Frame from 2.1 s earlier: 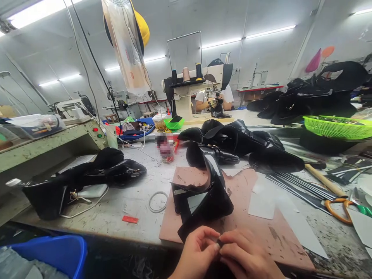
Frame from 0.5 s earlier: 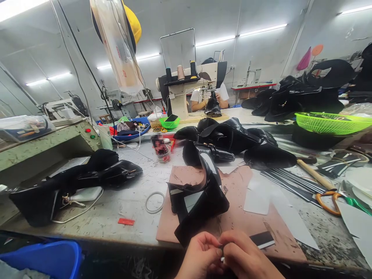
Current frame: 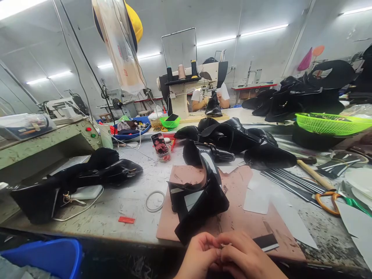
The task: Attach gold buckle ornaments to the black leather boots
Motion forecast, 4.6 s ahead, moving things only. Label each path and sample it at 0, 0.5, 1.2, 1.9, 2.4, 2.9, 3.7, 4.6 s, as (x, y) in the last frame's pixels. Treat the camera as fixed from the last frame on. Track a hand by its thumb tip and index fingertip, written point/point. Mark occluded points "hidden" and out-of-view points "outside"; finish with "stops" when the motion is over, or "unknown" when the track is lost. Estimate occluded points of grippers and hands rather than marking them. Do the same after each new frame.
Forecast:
black adhesive reinforcement strip: (257, 243) (256, 244) (167, 211) (180, 221) (179, 225) (182, 221) (189, 229) hidden
left hand: (228, 250)/(216, 247) (230, 255)/(218, 250) (149, 221)/(142, 222) (177, 222)/(180, 215) (174, 236)/(181, 218) (180, 228)/(178, 215) (185, 245)/(185, 245) (206, 239)/(200, 239)
right hand: (228, 255)/(224, 263) (236, 261)/(229, 267) (269, 276)/(263, 278) (186, 226)/(190, 228) (186, 223)/(190, 229) (187, 221)/(194, 223) (198, 222)/(204, 228) (214, 209)/(211, 206)

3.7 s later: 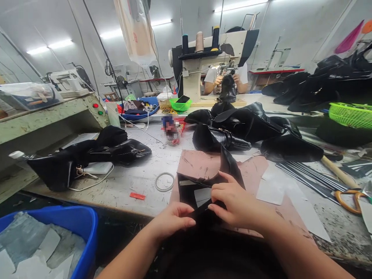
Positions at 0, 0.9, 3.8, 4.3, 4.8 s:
black leather boot upper: (221, 172) (219, 180) (234, 160) stops
black fabric lining piece: hidden hidden hidden outside (353, 220)
left hand: (198, 224)/(196, 223) (219, 220)/(211, 219) unknown
right hand: (211, 204)/(218, 210) (232, 193)/(229, 190) unknown

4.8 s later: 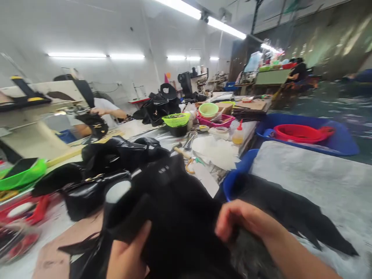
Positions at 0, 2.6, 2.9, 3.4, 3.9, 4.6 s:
black fabric lining piece: (171, 221) hidden outside outside outside outside

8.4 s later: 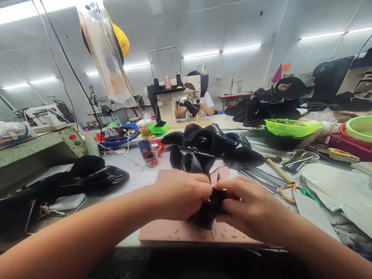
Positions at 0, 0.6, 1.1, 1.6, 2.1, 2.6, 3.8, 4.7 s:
black leather boot upper: (203, 198) (199, 204) (195, 200) (193, 201) (193, 201) (192, 202) (190, 209) (186, 208)
left hand: (195, 197)/(201, 205) (197, 195)/(203, 200) (196, 206)/(193, 200) (193, 200)/(190, 201) (191, 198)/(193, 200) (192, 196)/(195, 197) (196, 202)/(197, 203) (181, 194)/(183, 203)
right hand: (219, 212)/(225, 213) (214, 208)/(217, 211) (205, 197)/(215, 202) (204, 193)/(212, 199) (205, 194)/(208, 197) (203, 191)/(202, 198) (200, 197)/(208, 202) (190, 205)/(192, 197)

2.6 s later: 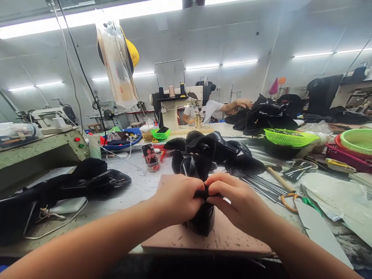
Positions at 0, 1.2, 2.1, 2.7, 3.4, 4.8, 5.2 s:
black leather boot upper: (201, 205) (199, 210) (196, 209) (203, 210) (203, 212) (202, 212) (212, 218)
left hand: (200, 199)/(202, 200) (205, 204)/(206, 206) (192, 195)/(193, 204) (196, 198)/(196, 206) (195, 196)/(203, 200) (198, 200)/(202, 205) (210, 194)/(216, 185)
right hand: (211, 193)/(211, 201) (209, 199)/(217, 204) (200, 206)/(200, 199) (201, 198)/(206, 191) (211, 193)/(224, 197) (214, 201)/(221, 201) (239, 209)/(242, 208)

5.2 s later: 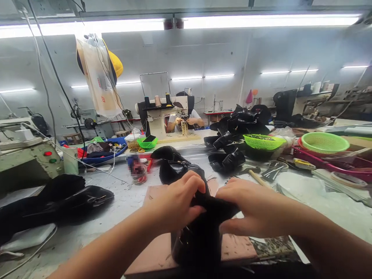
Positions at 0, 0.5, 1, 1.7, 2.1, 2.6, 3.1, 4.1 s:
black leather boot upper: (198, 232) (201, 239) (204, 248) (206, 259) (205, 259) (202, 257) (195, 252) (192, 241)
left hand: (195, 206)/(201, 196) (200, 227)/(191, 214) (191, 225)/(187, 221) (206, 240)/(198, 237) (204, 232)/(193, 232) (200, 228)/(188, 226) (196, 214)/(191, 214) (190, 202)/(178, 200)
right hand: (223, 219)/(225, 218) (232, 220)/(240, 230) (242, 229)/(241, 240) (227, 242)/(221, 234) (228, 248)/(217, 239) (219, 239)/(209, 237) (210, 229)/(200, 222) (201, 209)/(202, 212)

